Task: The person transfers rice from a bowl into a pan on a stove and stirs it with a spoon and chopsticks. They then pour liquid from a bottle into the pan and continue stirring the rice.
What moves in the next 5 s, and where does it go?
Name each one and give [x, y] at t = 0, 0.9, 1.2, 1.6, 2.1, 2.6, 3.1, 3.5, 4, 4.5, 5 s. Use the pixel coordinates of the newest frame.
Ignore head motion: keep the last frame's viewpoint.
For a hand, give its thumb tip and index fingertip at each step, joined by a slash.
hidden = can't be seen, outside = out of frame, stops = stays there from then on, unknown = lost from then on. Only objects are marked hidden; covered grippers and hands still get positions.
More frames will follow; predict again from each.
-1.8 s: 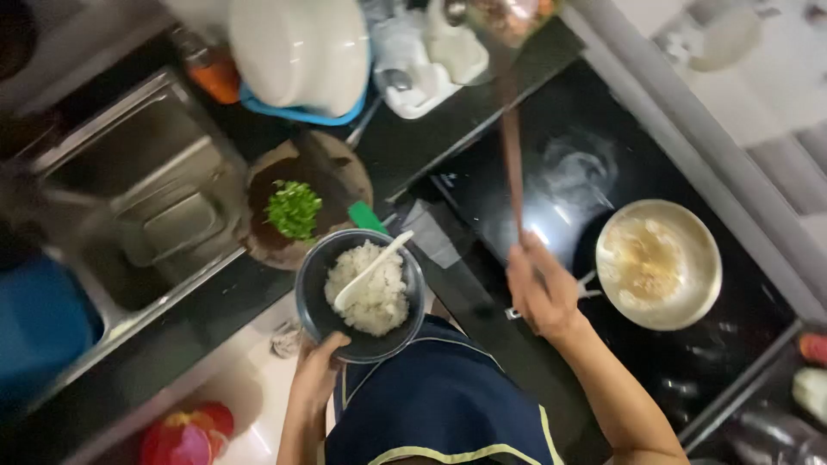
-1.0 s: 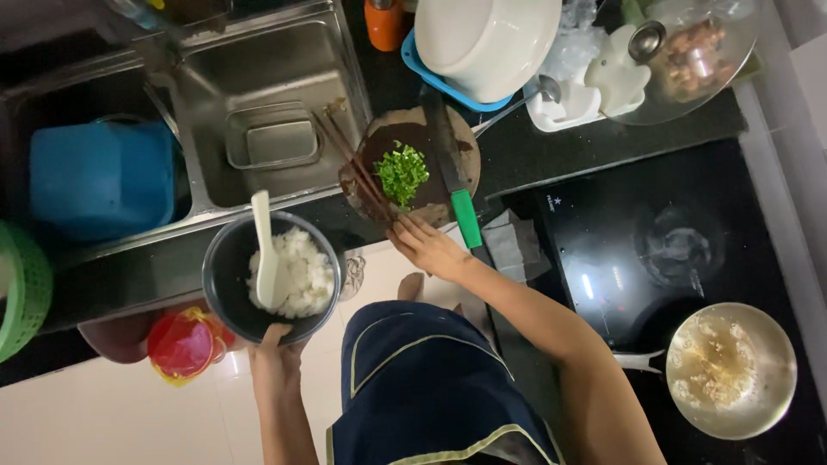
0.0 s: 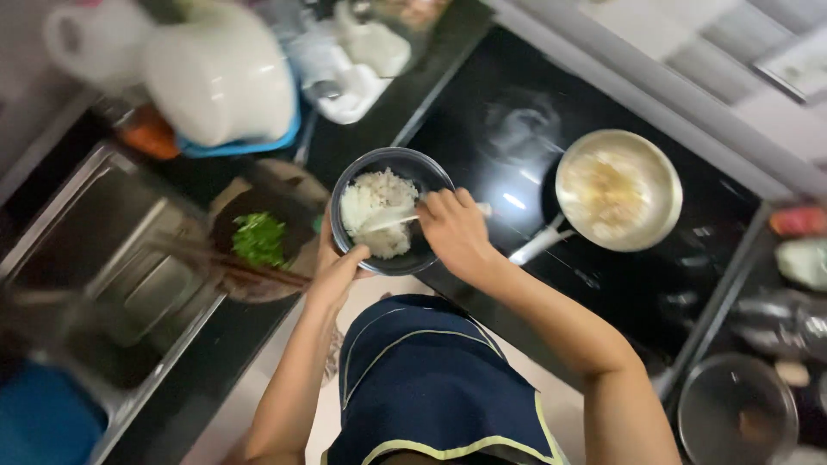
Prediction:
dark metal rice bowl: [393, 211] [598, 225] [648, 180] [685, 159] [697, 164] [577, 120] [458, 190] [432, 213] [453, 236] [510, 313] [617, 421]
white plastic rice paddle: [403, 217] [590, 224] [630, 192] [700, 192] [725, 217] [636, 243] [640, 233] [607, 222] [506, 245] [526, 330] [624, 432]
left hand: [366, 251]/[335, 200] [552, 209]/[592, 160] [590, 175]/[648, 123] [627, 164]/[713, 130] [631, 159]/[722, 137] [529, 136]/[543, 70] [422, 220]/[412, 186] [405, 244]/[390, 216] [413, 262]/[399, 226] [450, 311]/[462, 265] [523, 282]/[524, 257]
right hand: [427, 224]/[422, 209] [602, 231]/[608, 225] [636, 203]/[639, 201] [686, 217]/[688, 218] [672, 228]/[687, 226] [611, 282]/[608, 267] [639, 257]/[643, 243] [613, 234]/[620, 210] [515, 275]/[518, 261] [548, 346]/[571, 328] [581, 455]/[570, 446]

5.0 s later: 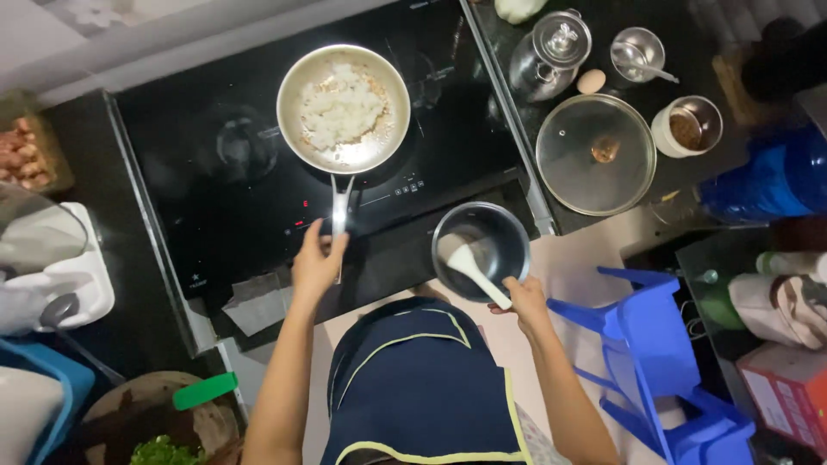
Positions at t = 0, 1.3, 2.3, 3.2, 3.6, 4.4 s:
dark metal rice bowl: [481, 252] [461, 209] stops
white plastic rice paddle: [473, 270] [451, 211] stops
pair of long wooden chopsticks: outside outside outside [254, 176] [286, 199] [282, 177]
steel frying pan: [344, 108] [210, 157] [220, 130] [220, 130] [209, 132] [204, 133]
left hand: [341, 239]/[322, 222] [276, 263]/[271, 268] [253, 419]/[240, 404] [256, 310]/[240, 301] [260, 271]/[239, 256] [251, 272]/[232, 257]
right hand: [505, 280]/[497, 281] [537, 223]/[534, 219] [221, 441]/outside [244, 205]/[225, 194] [292, 219]/[262, 209] [270, 195]/[256, 184]

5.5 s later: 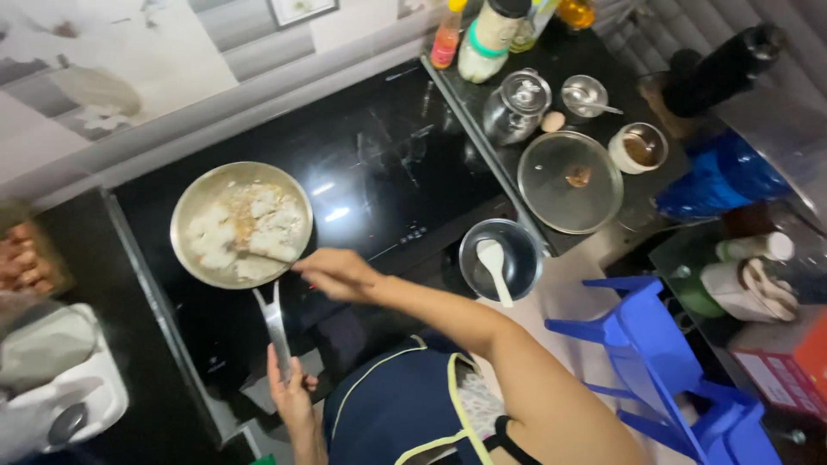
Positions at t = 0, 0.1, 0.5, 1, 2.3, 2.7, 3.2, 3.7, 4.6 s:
pair of long wooden chopsticks: [287, 262] [302, 251] [293, 263] [313, 231] [330, 270] [298, 239] [282, 277] [285, 232] [315, 248]
right hand: [306, 277]/[296, 266] [318, 258]/[309, 248] [317, 272]/[298, 265] [316, 233]/[305, 226] [342, 277]/[326, 272] [315, 247]/[300, 239] [303, 287]/[285, 283] [298, 244]/[280, 239] [332, 257]/[318, 249]

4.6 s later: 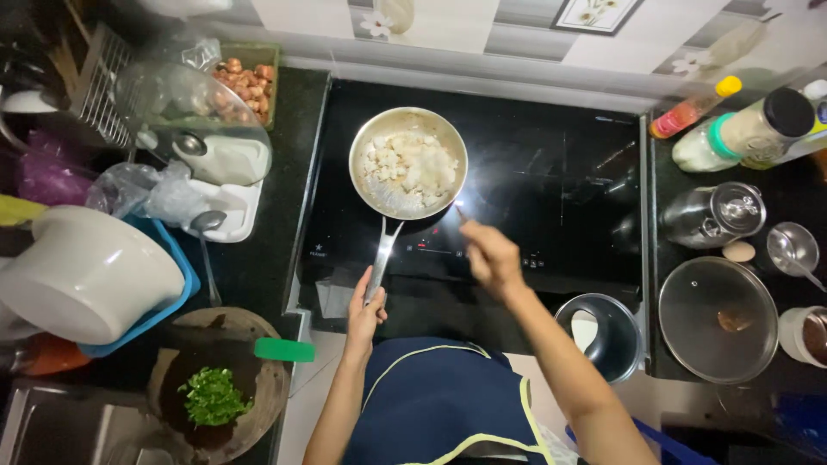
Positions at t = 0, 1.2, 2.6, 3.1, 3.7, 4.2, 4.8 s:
pair of long wooden chopsticks: [465, 222] [496, 221] [448, 228] [451, 231] [295, 247] [176, 448] [276, 319]
metal spoon: [205, 248] [205, 248] [205, 248] [205, 248] [205, 248] [206, 234] [310, 190]
left hand: [384, 291]/[374, 270] [387, 293]/[376, 272] [361, 316]/[352, 301] [372, 313]/[364, 296] [349, 291]/[368, 283] [251, 458]/[263, 447] [309, 362]/[316, 354]
right hand: [473, 239]/[467, 225] [504, 224]/[500, 214] [460, 243]/[454, 233] [460, 248]/[454, 239] [368, 329]/[355, 325] [209, 258]/[214, 252] [333, 220]/[323, 217]

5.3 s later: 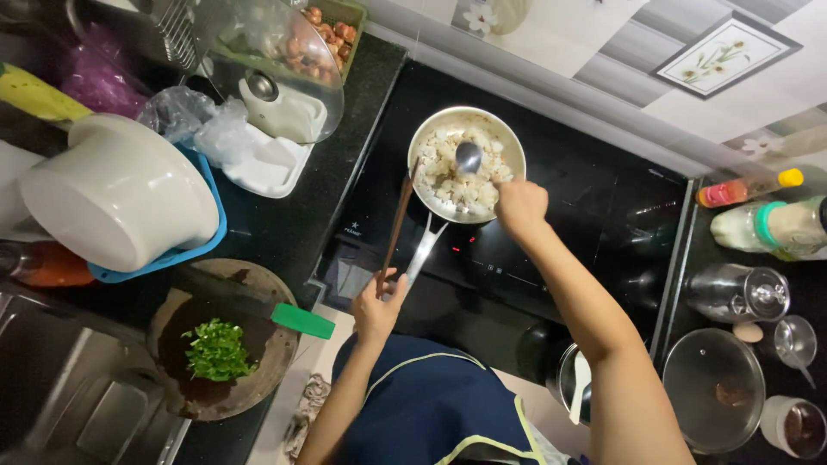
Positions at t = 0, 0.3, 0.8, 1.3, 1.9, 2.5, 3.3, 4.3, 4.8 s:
pair of long wooden chopsticks: [398, 229] [398, 229] [392, 234] [391, 226] [386, 231] [382, 228] stops
metal spoon: [479, 169] [467, 172] [456, 149] [445, 159] [461, 181] [478, 179] [467, 205] [477, 216] [477, 216]
left hand: [403, 278]/[393, 271] [403, 278]/[396, 274] [405, 281]/[397, 279] [403, 278]/[396, 275] [400, 278]/[393, 277] [396, 279]/[390, 279] [396, 283]/[394, 284] stops
right hand: [502, 197]/[494, 190] [483, 190]/[482, 183] [474, 159]/[475, 155] [465, 178]/[464, 176] [482, 193]/[481, 192] [495, 197]/[498, 192] [476, 228]/[484, 212] [457, 309]/[472, 270] [536, 234]/[532, 221]

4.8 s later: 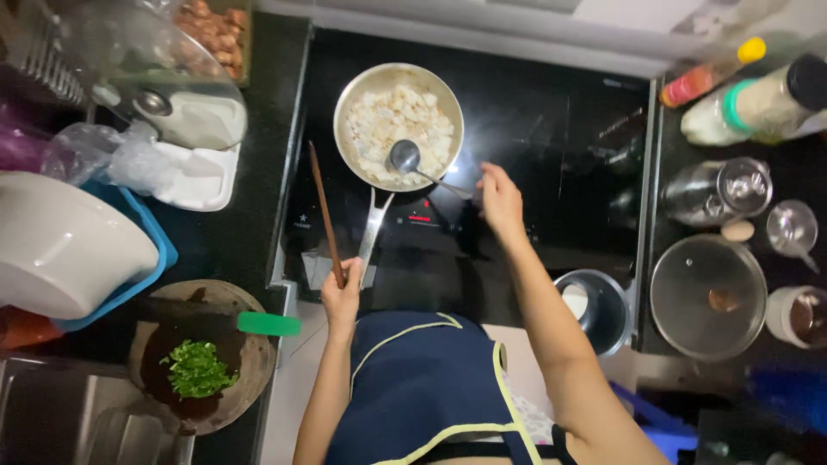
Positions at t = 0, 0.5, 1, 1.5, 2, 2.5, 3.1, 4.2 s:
pair of long wooden chopsticks: [326, 214] [331, 212] [332, 211] [332, 213] [331, 211] [337, 209] [352, 216] [352, 209]
metal spoon: [424, 173] [430, 161] [440, 165] [418, 162] [446, 161] [431, 170] [418, 170] [416, 115]
left hand: [357, 262]/[359, 265] [361, 260]/[359, 261] [363, 259]/[362, 258] [362, 260]/[362, 260] [363, 260]/[360, 260] [362, 259]/[362, 258] [362, 265]/[366, 285] [363, 258]/[364, 249]
right hand: [484, 178]/[480, 166] [457, 184]/[450, 176] [458, 166]/[453, 162] [439, 177]/[434, 177] [467, 166]/[457, 168] [446, 191]/[443, 188] [440, 190]/[434, 188] [435, 131]/[431, 116]

